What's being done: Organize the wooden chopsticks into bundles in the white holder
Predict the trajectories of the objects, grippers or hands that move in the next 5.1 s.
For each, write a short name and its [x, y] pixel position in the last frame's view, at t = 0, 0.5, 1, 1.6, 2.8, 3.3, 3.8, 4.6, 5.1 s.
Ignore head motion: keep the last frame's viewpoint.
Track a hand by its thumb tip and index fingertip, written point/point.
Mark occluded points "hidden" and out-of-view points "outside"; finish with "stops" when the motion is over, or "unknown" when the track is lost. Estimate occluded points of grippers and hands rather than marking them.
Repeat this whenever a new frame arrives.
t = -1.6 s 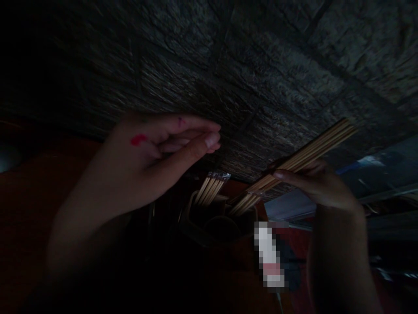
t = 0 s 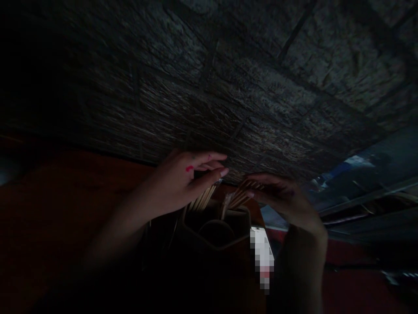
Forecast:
bundle of brown wooden chopsticks: [244, 194] [250, 190] [252, 192] [255, 191] [252, 191] [253, 190] [254, 196] [257, 191] [257, 191]
bundle of pale chopsticks with plastic-wrapped tips: [225, 207] [225, 207] [225, 207] [225, 207] [225, 207] [225, 207] [225, 207] [231, 213] [243, 217]
left hand: [227, 172]/[231, 161] [234, 185]/[233, 173] [248, 187]/[249, 173] [252, 188]/[252, 182] [250, 188]/[250, 175] [251, 190]/[250, 169] [238, 208]/[237, 199] [241, 208]/[244, 205] [252, 214]/[254, 209]
right hand: [249, 196]/[246, 180] [246, 202]/[234, 190] [246, 202]/[236, 193] [249, 201]/[239, 193] [246, 201]/[236, 195] [249, 202]/[239, 194] [264, 203]/[256, 196] [268, 202]/[262, 201] [257, 224]/[249, 217]

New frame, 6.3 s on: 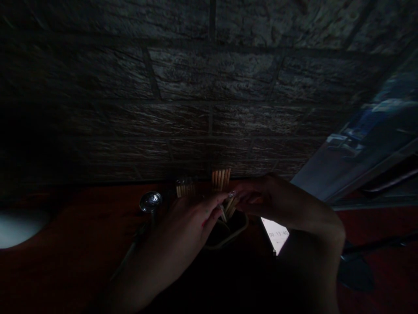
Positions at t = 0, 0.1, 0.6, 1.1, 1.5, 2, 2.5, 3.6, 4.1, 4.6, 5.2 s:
left hand: [222, 210]/[234, 197] [222, 210]/[235, 197] [224, 209]/[233, 194] [225, 208]/[227, 199] [225, 208]/[227, 200] [226, 205]/[229, 201] [225, 199]/[227, 196] [228, 199]/[230, 197] [229, 197]/[231, 197] [230, 201]/[232, 198] [233, 202]/[233, 204]
right hand: [237, 206]/[221, 199] [237, 206]/[221, 200] [232, 207]/[223, 205] [229, 216]/[227, 214] [229, 207]/[227, 209] [229, 207]/[228, 209] [239, 201]/[229, 201] [234, 195]/[228, 198] [237, 195]/[230, 196] [238, 196]/[235, 198] [236, 202]/[233, 202]

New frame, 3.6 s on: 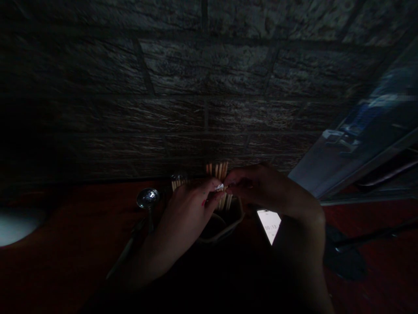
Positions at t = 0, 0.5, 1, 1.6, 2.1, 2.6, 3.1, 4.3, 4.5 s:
bundle of pale chopsticks with plastic-wrapped tips: [225, 200] [225, 201] [227, 201] [227, 204] [213, 225] hidden [196, 241] [199, 222] [197, 221]
left hand: [223, 193]/[225, 191] [223, 191]/[226, 191] [224, 195]/[227, 192] [228, 196]/[228, 198] [212, 200]/[216, 189] [202, 213]/[201, 183] [200, 220]/[205, 210] [205, 212]/[206, 218] [205, 213]/[205, 216]
right hand: [228, 189]/[223, 192] [231, 189]/[225, 190] [233, 189]/[230, 192] [230, 196]/[228, 196] [230, 201]/[221, 186] [213, 231]/[207, 201] [205, 220]/[205, 205] [209, 209]/[207, 213] [209, 208]/[205, 206]

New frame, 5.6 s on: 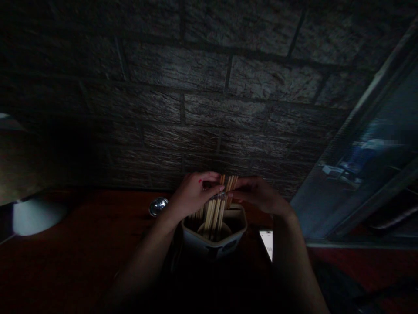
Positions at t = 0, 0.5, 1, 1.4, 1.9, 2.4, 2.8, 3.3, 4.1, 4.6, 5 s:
left hand: [225, 187]/[226, 179] [225, 185]/[228, 182] [227, 184]/[227, 189] [227, 185]/[228, 185] [228, 184]/[230, 183] [229, 182]/[224, 191] [227, 183]/[225, 190] [226, 181]/[224, 181] [221, 206]/[216, 199] [221, 208]/[216, 211] [218, 206]/[216, 211]
right hand: [230, 196]/[225, 193] [225, 197]/[218, 195] [226, 199]/[220, 199] [226, 200]/[222, 199] [226, 197]/[222, 196] [226, 197]/[220, 197] [224, 199]/[218, 196] [229, 198]/[221, 193] [227, 210]/[227, 213] [218, 208]/[218, 212] [220, 208]/[219, 213]

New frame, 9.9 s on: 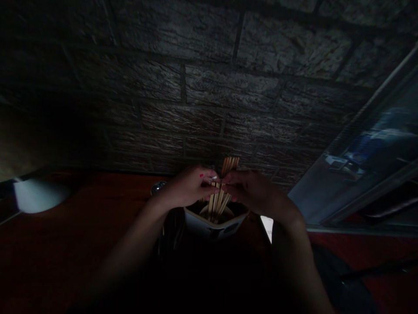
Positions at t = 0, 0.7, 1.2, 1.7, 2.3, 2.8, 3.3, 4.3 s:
right hand: [225, 186]/[222, 193] [225, 191]/[221, 192] [222, 189]/[221, 195] [223, 189]/[221, 189] [226, 189]/[221, 191] [226, 191]/[224, 190] [226, 187]/[223, 189] [230, 186]/[228, 187]

